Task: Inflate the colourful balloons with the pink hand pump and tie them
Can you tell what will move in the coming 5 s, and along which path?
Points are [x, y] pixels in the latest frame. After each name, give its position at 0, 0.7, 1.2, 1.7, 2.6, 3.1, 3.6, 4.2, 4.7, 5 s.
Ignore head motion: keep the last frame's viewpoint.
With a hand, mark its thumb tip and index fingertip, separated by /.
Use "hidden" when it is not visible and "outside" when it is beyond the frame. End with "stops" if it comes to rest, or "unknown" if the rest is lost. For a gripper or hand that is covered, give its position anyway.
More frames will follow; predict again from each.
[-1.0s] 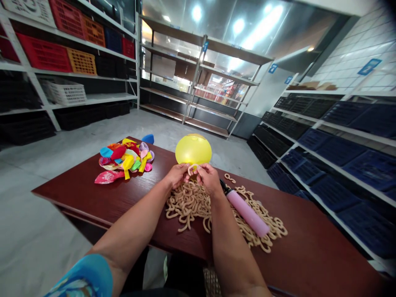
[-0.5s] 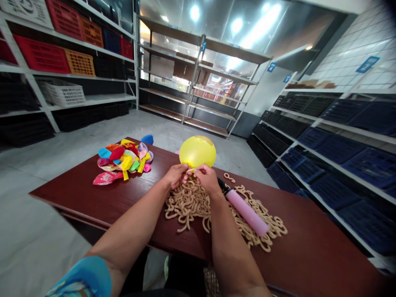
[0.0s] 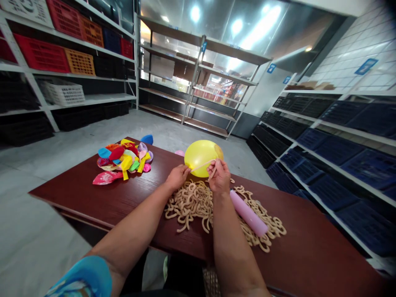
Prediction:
yellow balloon: [203, 158] [199, 156] [182, 142] [204, 145] [191, 148] [187, 150] stops
beige curved balloon tie: [213, 171] [195, 166] [187, 168] [187, 173] [188, 169] [191, 171] [191, 171] [189, 171] [193, 172] [197, 175]
left hand: [190, 170]/[191, 174] [188, 165]/[184, 167] [188, 165]/[186, 166] [187, 164]/[186, 167] [186, 167]/[188, 173] [191, 166]/[190, 175] [190, 166]/[188, 173] [189, 166]/[190, 175] [193, 166]/[192, 176] [198, 173]/[193, 180]
right hand: [217, 162]/[218, 161] [199, 163]/[195, 162] [189, 167]/[184, 168] [189, 169]/[189, 170] [189, 169]/[191, 169] [195, 167]/[195, 170] [193, 167]/[193, 170] [190, 170]/[189, 169] [196, 166]/[195, 168] [202, 166]/[201, 167]

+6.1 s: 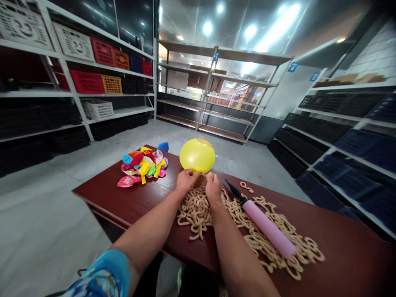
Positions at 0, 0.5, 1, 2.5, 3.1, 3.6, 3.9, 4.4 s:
yellow balloon: [197, 156] [207, 153] [200, 159] hidden hidden hidden hidden hidden
yellow balloon: hidden hidden hidden [196, 177] [184, 168] [188, 171] stops
pink hand pump: [265, 225] [265, 225] [265, 225] [265, 225] [260, 219] stops
left hand: [200, 173]/[197, 177] [200, 158]/[199, 162] [172, 163]/[165, 158] [198, 167]/[207, 173] [192, 165]/[192, 161] [193, 164]/[196, 162] stops
right hand: [210, 174]/[206, 177] [204, 177]/[202, 182] [203, 178]/[201, 182] [194, 178]/[193, 179] [252, 200]/[257, 202] [263, 294]/[247, 253] [264, 286]/[267, 293] [257, 211]/[253, 199]

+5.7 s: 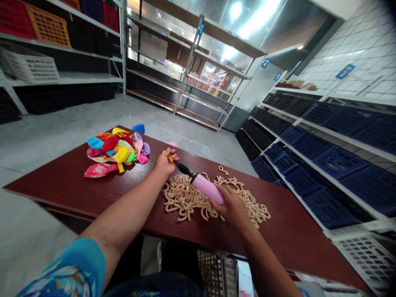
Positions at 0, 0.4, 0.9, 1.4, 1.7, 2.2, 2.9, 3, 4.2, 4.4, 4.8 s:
yellow balloon: [167, 156] [167, 156] [157, 152] [152, 151] [166, 137] [165, 123] [165, 98] [162, 92] [164, 93] [169, 118] [155, 68]
pink hand pump: [205, 187] [196, 178] [191, 172] [194, 170] [198, 167] [200, 166] [206, 166] [208, 166] [203, 168] [202, 168] [206, 165]
left hand: [172, 149]/[169, 151] [169, 146]/[168, 149] [165, 144]/[169, 144] [169, 137]/[174, 137] [174, 125]/[187, 132] unknown
right hand: [215, 199]/[213, 185] [204, 190]/[205, 176] [197, 182]/[199, 168] [197, 182]/[204, 165] [200, 179]/[206, 166] [205, 178]/[208, 172] [203, 176]/[210, 171] [204, 176]/[211, 171] [201, 179]/[206, 174] [201, 178]/[206, 174] [204, 177]/[209, 172]

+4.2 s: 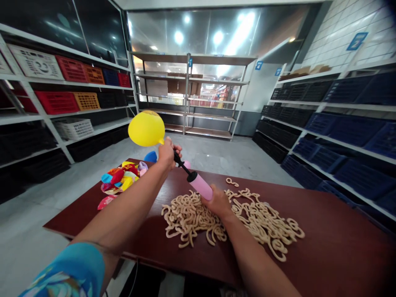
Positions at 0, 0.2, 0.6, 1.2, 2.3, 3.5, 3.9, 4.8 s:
yellow balloon: [147, 129] [155, 146] [133, 115] [156, 149] [151, 137] [128, 116] [145, 140] [143, 142]
pink hand pump: [200, 186] [200, 185] [201, 182] [203, 184] [204, 182] [207, 182] [207, 184] [204, 185]
left hand: [169, 136]/[172, 146] [180, 147]/[183, 157] [163, 122]/[166, 134] [181, 149]/[184, 158] [178, 141]/[181, 151] [163, 125]/[165, 135] [175, 144]/[178, 153] [172, 148]/[174, 155]

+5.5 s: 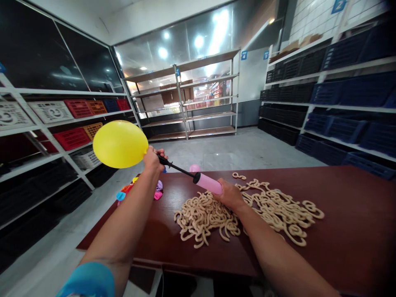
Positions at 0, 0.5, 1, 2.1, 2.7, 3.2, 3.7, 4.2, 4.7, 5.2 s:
yellow balloon: [121, 144] [152, 162] [124, 149] [138, 162] [116, 150] [150, 165] [111, 148] [150, 166] [112, 152] [147, 162]
left hand: [154, 146]/[156, 153] [178, 160]/[180, 166] [155, 148]/[157, 154] [169, 156]/[172, 162] [154, 149]/[155, 155] [178, 163]/[179, 169] [152, 147]/[153, 153] [178, 163]/[180, 169] [151, 148]/[152, 154] [175, 161]/[178, 167]

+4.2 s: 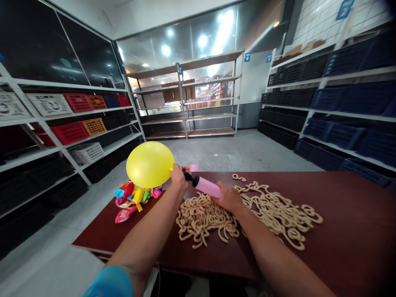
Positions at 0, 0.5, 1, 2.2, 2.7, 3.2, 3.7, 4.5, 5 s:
yellow balloon: [150, 164] [112, 148] [147, 160] [143, 177] [140, 166] [155, 164] [170, 166] [194, 157] [184, 156]
pink hand pump: [207, 186] [207, 184] [206, 186] [209, 190] [259, 204] [249, 203] stops
left hand: [178, 163]/[180, 168] [152, 146]/[153, 152] [176, 160]/[179, 166] [179, 168]/[181, 172] [174, 171]/[177, 177] [180, 177]/[179, 187] [186, 186]/[183, 185] [190, 183]/[189, 190] [176, 177]/[175, 180]
right hand: [212, 196]/[216, 189] [213, 194]/[217, 187] [213, 195]/[216, 189] [206, 197]/[206, 176] [232, 190]/[226, 183] [207, 191]/[205, 183] [179, 188]/[181, 180] [189, 179]/[187, 181] [197, 209]/[193, 206]

